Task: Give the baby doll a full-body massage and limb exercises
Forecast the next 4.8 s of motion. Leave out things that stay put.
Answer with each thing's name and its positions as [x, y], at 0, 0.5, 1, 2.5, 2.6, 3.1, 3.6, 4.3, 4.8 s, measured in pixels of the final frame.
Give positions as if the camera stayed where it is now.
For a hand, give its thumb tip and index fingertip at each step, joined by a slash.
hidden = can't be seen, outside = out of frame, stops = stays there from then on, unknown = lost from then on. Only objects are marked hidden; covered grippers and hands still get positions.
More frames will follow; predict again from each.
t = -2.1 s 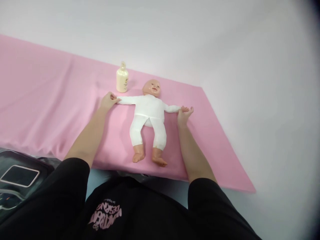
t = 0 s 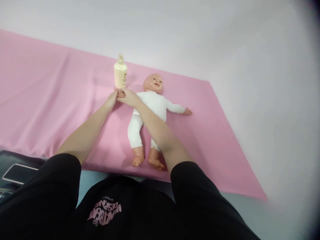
right hand: [116, 99]/[119, 95] [121, 86]/[118, 91] [118, 90]/[117, 94] [119, 89]/[121, 95] [117, 94]/[121, 95] [117, 93]/[124, 98] [124, 93]/[121, 93] [147, 157]/[132, 156] [144, 162]/[138, 154]

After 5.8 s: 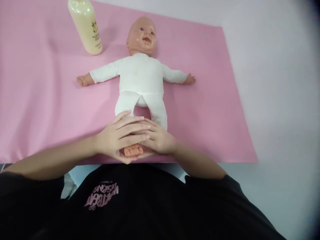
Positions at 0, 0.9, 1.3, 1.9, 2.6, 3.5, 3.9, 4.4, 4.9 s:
left hand: [138, 158]/[154, 140] [135, 163]/[150, 146] [134, 163]/[152, 144] [138, 159]/[152, 142] [130, 160]/[149, 145] [139, 165]/[154, 139] [137, 168]/[152, 141] [140, 160]/[153, 134] [139, 159]/[154, 132]
right hand: [134, 151]/[121, 144] [131, 156]/[133, 144] [138, 159]/[133, 142] [133, 156]/[135, 143] [132, 153]/[133, 144] [132, 157]/[129, 147] [132, 160]/[132, 148] [130, 158]/[135, 144] [130, 157]/[136, 143]

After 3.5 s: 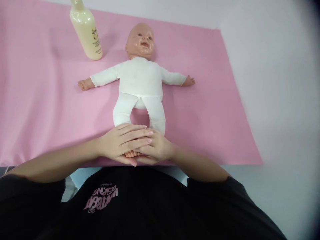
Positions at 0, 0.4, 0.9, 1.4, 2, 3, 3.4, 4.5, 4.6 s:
left hand: [139, 168]/[153, 142] [137, 171]/[151, 144] [139, 163]/[152, 136] [138, 162]/[153, 135] [137, 160]/[153, 136] [134, 161]/[152, 138] [134, 158]/[153, 136] [135, 156]/[139, 155] [134, 157]/[143, 156]
right hand: [132, 160]/[129, 150] [132, 163]/[132, 151] [129, 161]/[135, 146] [129, 159]/[135, 146] [131, 160]/[135, 146] [135, 157]/[131, 146] [138, 152]/[132, 145] [144, 127]/[151, 130] [145, 125]/[150, 129]

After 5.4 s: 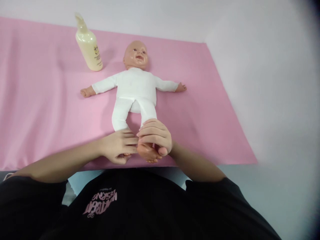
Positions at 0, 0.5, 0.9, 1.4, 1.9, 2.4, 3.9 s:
left hand: [129, 154]/[144, 154] [130, 152]/[144, 151] [129, 151]/[141, 151] [130, 151]/[150, 144] [130, 153]/[149, 145] [133, 156]/[144, 141] [132, 144]/[147, 137]
right hand: [162, 156]/[141, 143] [134, 152]/[131, 140] [140, 138]/[137, 136] [140, 146]/[143, 138] [144, 144]/[142, 139] [134, 150]/[137, 139] [130, 146]/[129, 146]

